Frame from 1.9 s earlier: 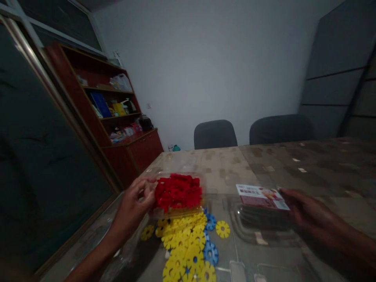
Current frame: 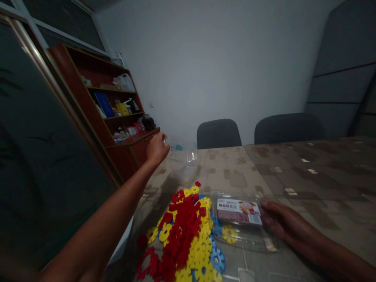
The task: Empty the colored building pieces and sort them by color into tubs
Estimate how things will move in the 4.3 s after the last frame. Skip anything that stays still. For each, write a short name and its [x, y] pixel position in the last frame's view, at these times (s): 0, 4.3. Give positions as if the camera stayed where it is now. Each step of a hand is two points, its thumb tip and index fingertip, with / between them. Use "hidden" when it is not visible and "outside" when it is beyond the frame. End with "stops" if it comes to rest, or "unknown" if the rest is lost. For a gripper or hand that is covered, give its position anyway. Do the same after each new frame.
clear plastic tub (red pieces' tub): [181, 154] [184, 165]
left hand: [171, 140]/[167, 136] outside
right hand: [259, 205]/[265, 207] outside

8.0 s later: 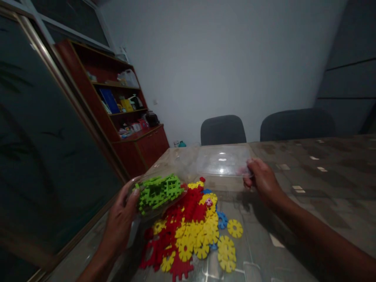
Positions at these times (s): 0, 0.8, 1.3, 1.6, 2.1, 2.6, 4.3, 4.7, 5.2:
clear plastic tub (lime pieces' tub): [159, 196] [174, 201] [152, 194] [134, 178] [220, 158] [225, 176] stops
plain clear plastic lid: [221, 162] [221, 163] [225, 160] [228, 156] [276, 126] [246, 145] [149, 202] stops
bunch of lime green building pieces: [159, 193] [185, 209] [182, 206] stops
left hand: [142, 187]/[142, 178] [166, 213]/[178, 200] [140, 202]/[142, 190] [127, 189]/[119, 180] [202, 148]/[200, 146] [217, 148]/[215, 146] unknown
right hand: [245, 160]/[247, 166] [241, 161]/[243, 164] [244, 157]/[246, 161] [249, 153]/[252, 156] [299, 132]/[303, 133] [271, 140]/[272, 143] unknown

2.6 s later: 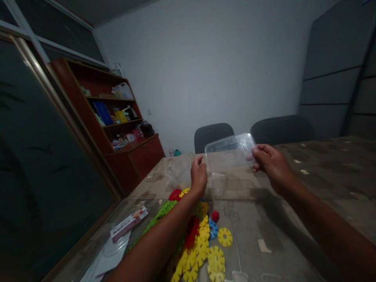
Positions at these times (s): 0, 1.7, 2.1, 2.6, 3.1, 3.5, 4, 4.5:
plain clear plastic lid: [230, 154] [138, 216] stops
clear plastic tub (green discs' tub): outside outside outside outside [297, 264] [248, 263] [265, 281] [256, 266]
clear lid with red and white picture label: outside outside outside outside [294, 245] [251, 248] [265, 264] [253, 250]
bunch of green snowflake discs: outside outside outside outside [299, 274] [247, 273] outside [256, 277]

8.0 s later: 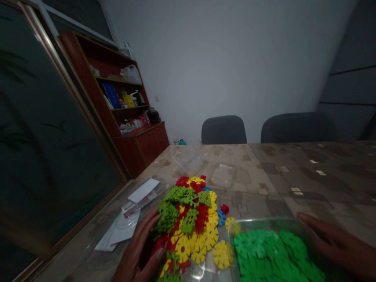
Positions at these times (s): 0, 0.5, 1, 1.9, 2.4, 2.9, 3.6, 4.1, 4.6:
clear plastic tub (lime pieces' tub): [223, 175] [223, 175] [223, 175] [223, 175] [223, 175] [223, 175] [225, 175] [267, 189] [312, 221]
clear plastic tub (green discs' tub): [243, 217] [216, 182] [187, 171] [269, 182] [330, 190] [330, 190] [330, 190] [332, 186] [332, 182]
bunch of green snowflake discs: [239, 214] [214, 179] [176, 205] [177, 211] [186, 214] stops
left hand: [159, 246]/[161, 219] [156, 222]/[159, 207] [156, 222]/[160, 207] [176, 197]/[175, 185] [182, 182]/[187, 174] [189, 166]/[194, 160] [184, 164]/[188, 167] [189, 160]/[193, 161] [184, 151]/[186, 144]

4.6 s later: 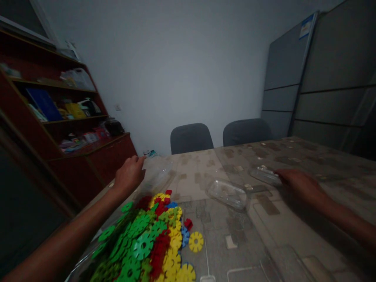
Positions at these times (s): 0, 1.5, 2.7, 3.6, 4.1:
clear plastic tub (red pieces' tub): [154, 173] [151, 170] hidden [232, 173] [278, 178]
clear plastic tub (green discs' tub): [267, 176] [312, 197] [311, 209] stops
left hand: [143, 168]/[146, 160] [137, 161]/[135, 164] unknown
right hand: [280, 176]/[272, 178] [359, 208]/[342, 203] [351, 179]/[342, 172] [263, 176]/[256, 178] [300, 174]/[298, 178]

